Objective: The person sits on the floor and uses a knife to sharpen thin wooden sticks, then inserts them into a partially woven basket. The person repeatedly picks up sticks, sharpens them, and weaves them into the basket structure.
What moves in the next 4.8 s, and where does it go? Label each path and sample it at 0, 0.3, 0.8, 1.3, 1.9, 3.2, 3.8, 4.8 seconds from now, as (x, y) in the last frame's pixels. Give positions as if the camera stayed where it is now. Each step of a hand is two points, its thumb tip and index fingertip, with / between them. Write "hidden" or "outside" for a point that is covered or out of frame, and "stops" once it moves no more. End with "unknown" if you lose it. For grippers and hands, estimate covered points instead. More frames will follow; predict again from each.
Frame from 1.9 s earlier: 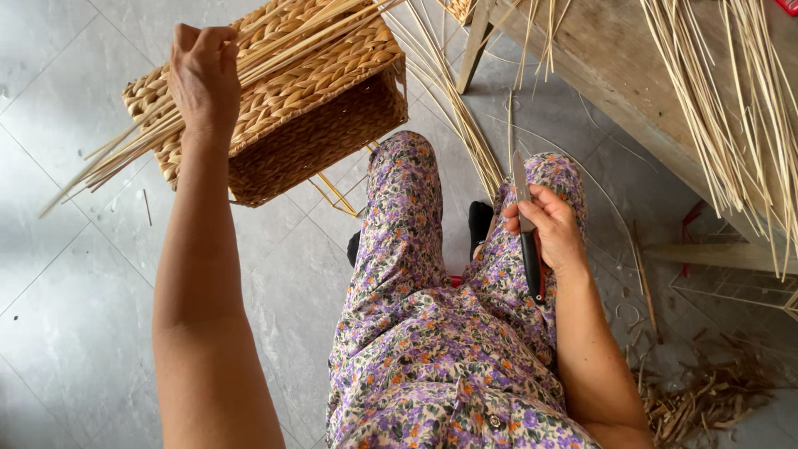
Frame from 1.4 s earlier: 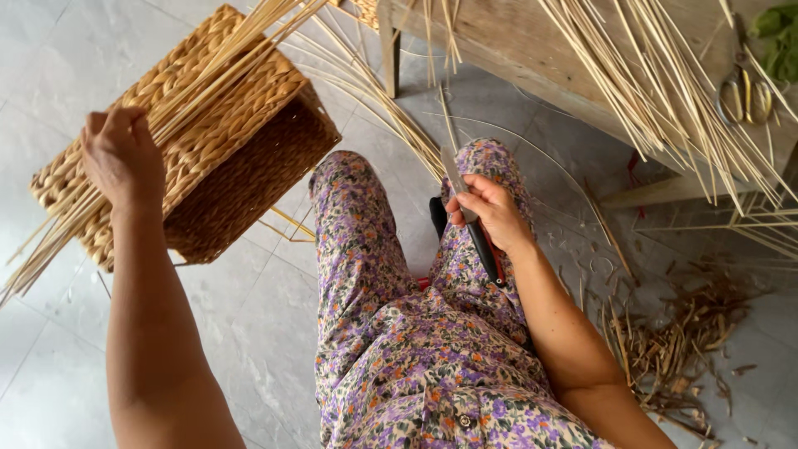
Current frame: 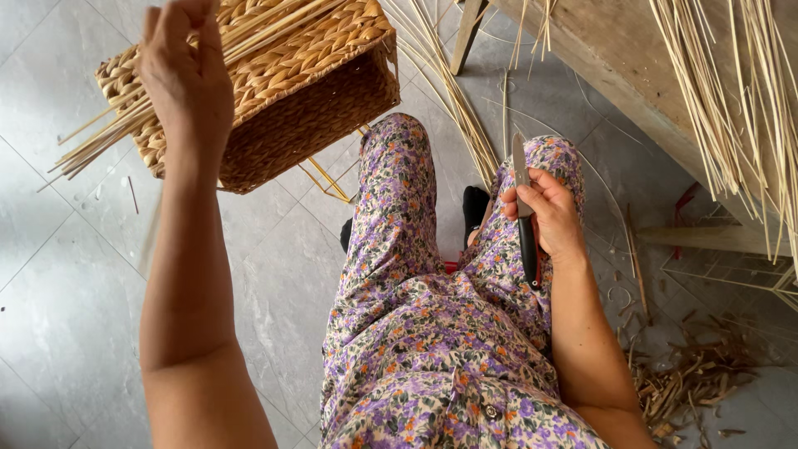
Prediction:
black-handled knife: (525, 212) (548, 221) (680, 283) (511, 217) (507, 254) (534, 253) (537, 257) (530, 251)
long bamboo stick: (178, 112) (401, 158) (661, 236) (526, 159) (479, 184) (513, 189) stops
left hand: (202, 21)/(214, 20) (377, 182)/(403, 161) (597, 231)/(631, 214) (520, 186)/(531, 140) (483, 177)/(497, 151) (510, 206)/(524, 176) (513, 205)/(527, 180) (512, 198)/(520, 176)
right hand: (522, 186)/(515, 177) (545, 184)/(533, 178) (720, 269)/(707, 253) (486, 215)/(487, 223) (489, 238)/(490, 212) (543, 235)/(535, 180) (548, 240)/(540, 184) (536, 225)/(528, 177)

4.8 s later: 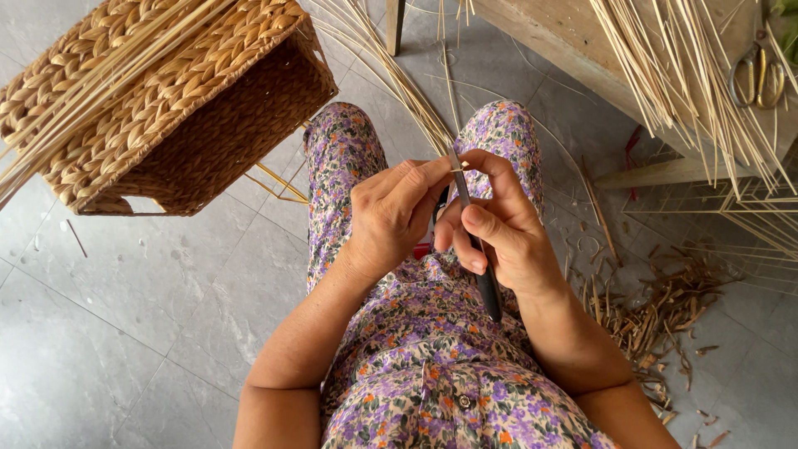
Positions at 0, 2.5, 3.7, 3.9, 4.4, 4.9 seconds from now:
black-handled knife: (474, 232) (530, 166) (479, 237) stops
long bamboo stick: (449, 172) (141, 216) (447, 183) stops
left hand: (448, 179)/(450, 155) (100, 243)/(68, 241) (451, 176)/(447, 160) (450, 175)/(445, 157) stops
right hand: (475, 204)/(461, 155) (525, 113)/(511, 107) (488, 210)/(468, 155) (487, 208)/(466, 154) (486, 207)/(465, 152) (486, 201)/(467, 149)

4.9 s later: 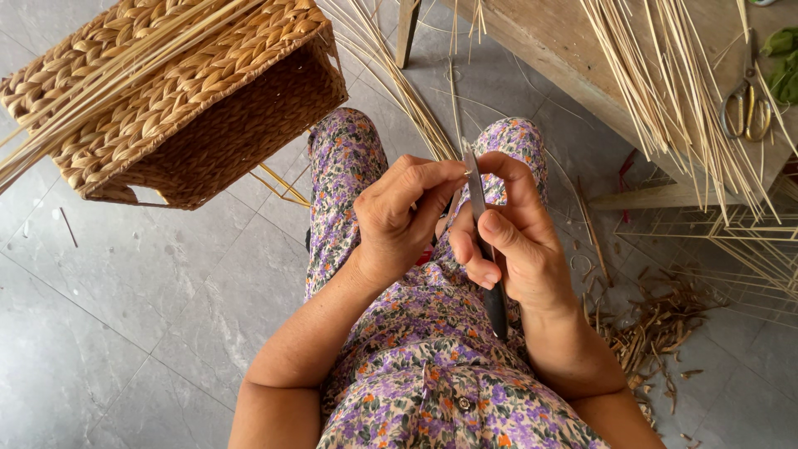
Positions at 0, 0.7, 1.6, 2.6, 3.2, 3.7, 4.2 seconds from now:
long bamboo stick: (458, 192) (453, 182) (455, 183) (455, 183) (456, 184) (451, 188) (441, 170)
left hand: (459, 182)/(458, 166) (454, 178)/(454, 161) (457, 188)/(461, 153) (455, 185)/(459, 152) (452, 186)/(459, 152) (452, 182)/(450, 161) (429, 175)/(421, 138)
right hand: (494, 213)/(476, 163) (490, 204)/(469, 155) (503, 208)/(481, 147) (500, 211)/(479, 152) (497, 208)/(478, 153) (489, 203)/(469, 150) (466, 199)/(452, 155)

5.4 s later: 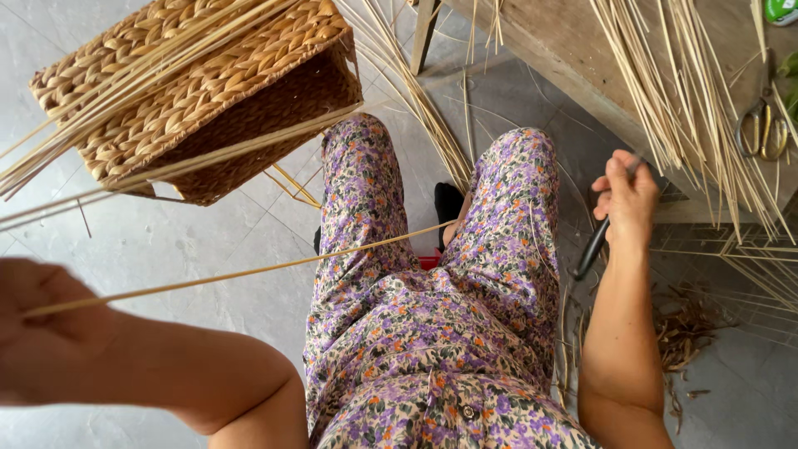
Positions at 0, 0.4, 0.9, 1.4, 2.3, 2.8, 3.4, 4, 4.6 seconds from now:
black-handled knife: (607, 218) (456, 220) (460, 192) (470, 48) (305, 45) (406, 174) (445, 206) (436, 206) (575, 153)
long bamboo stick: (243, 272) (246, 290) (225, 298) (242, 251) (251, 217) (232, 185) (348, 163) (338, 167) (556, 106)
very thin bamboo strip: (218, 156) (230, 228) (210, 230) (429, 30) (244, 84) (210, 95) stops
left hand: outside (25, 274)/(76, 242) outside (39, 217)/(48, 193) (160, 206)/(166, 200) (147, 171)/(148, 156) (344, 131)/(331, 106) (258, 142)/(224, 124) (218, 157)/(196, 147)
right hand: (611, 160)/(615, 150) (415, 238)/(430, 167) (426, 191)/(424, 184) (418, 35)/(425, 42) (260, 51)/(258, 35) (370, 181)/(371, 174) (406, 174)/(395, 161) (392, 218)/(384, 207) (549, 125)/(542, 134)

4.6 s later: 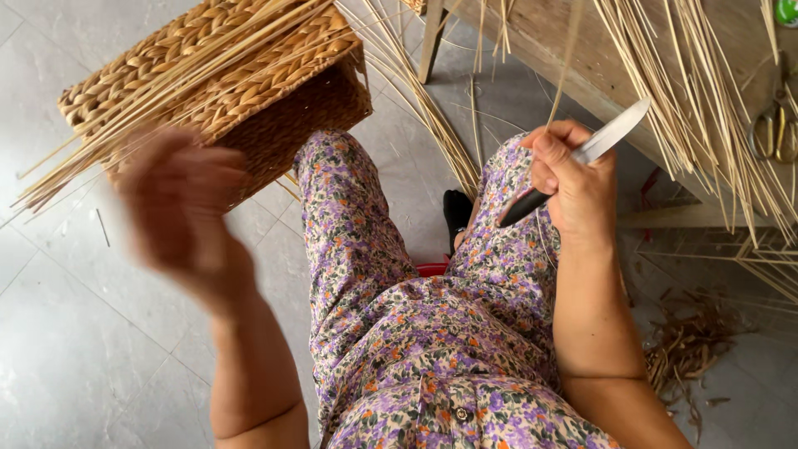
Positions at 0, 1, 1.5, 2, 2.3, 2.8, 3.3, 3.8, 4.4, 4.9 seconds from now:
black-handled knife: (574, 165) (477, 245) (480, 203) (490, 175) (486, 178) (488, 174) (491, 177) (491, 186) (522, 239) (496, 256)
long bamboo stick: (552, 118) (446, 265) (452, 173) (466, 158) (465, 152) (466, 150) (470, 154) (471, 162) (474, 189) (472, 207)
small bunch of bamboo sticks: (496, 25) (496, 25) (496, 25) (496, 25) outside outside (528, 10) (547, 46) stops
left hand: (215, 175)/(193, 165) (459, 317)/(483, 293) (452, 163)/(451, 120) (460, 23)/outside (464, 10)/outside (518, 43)/(496, 15) (531, 36)/(520, 34) (495, 115)/(501, 94) (469, 194)/(477, 170) (466, 208)/(470, 182)
right hand: (546, 137)/(539, 146) (440, 233)/(445, 250) (450, 185)/(448, 199) (470, 153)/(458, 159) (465, 152)/(456, 161) (465, 152)/(454, 165) (469, 151)/(457, 163) (470, 165)/(457, 177) (553, 226)/(499, 150) (509, 235)/(492, 181)

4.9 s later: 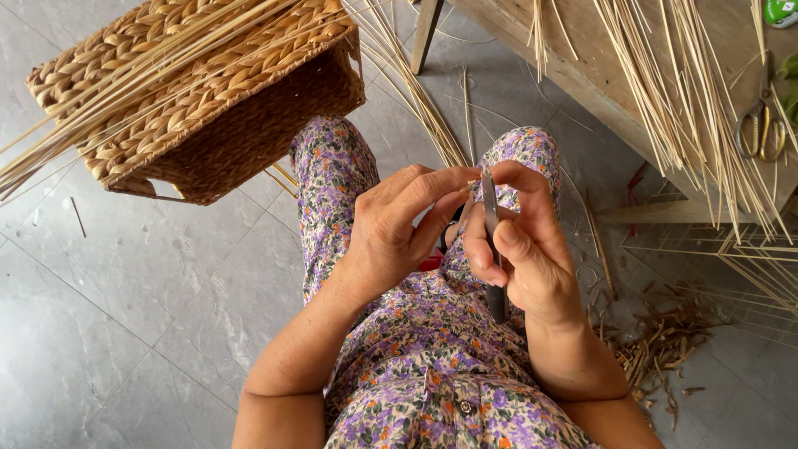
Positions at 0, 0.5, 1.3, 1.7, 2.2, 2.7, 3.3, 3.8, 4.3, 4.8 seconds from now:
black-handled knife: (493, 247) (490, 248) (487, 248) (480, 241) (481, 241) (471, 248) (473, 229) (473, 236) stops
long bamboo stick: (469, 197) (470, 198) (468, 197) (461, 184) (462, 169) (452, 162) (465, 124) (432, 99) (335, 52) (204, 30)
left hand: (462, 198)/(468, 171) (464, 199)/(466, 172) (459, 195)/(467, 169) (453, 186)/(458, 166) (453, 173)/(454, 157) (455, 158)/(453, 148) (442, 159)/(431, 83) (434, 105)/(437, 97) (312, 25)/(327, 34) (144, 25)/(161, 24)
right hand: (507, 226)/(489, 170) (504, 224)/(485, 174) (502, 220)/(484, 173) (492, 209)/(473, 167) (481, 189)/(467, 156) (455, 188)/(441, 159) (450, 168)/(439, 152) (441, 173)/(429, 157) (437, 192)/(432, 181) (453, 183)/(445, 181)

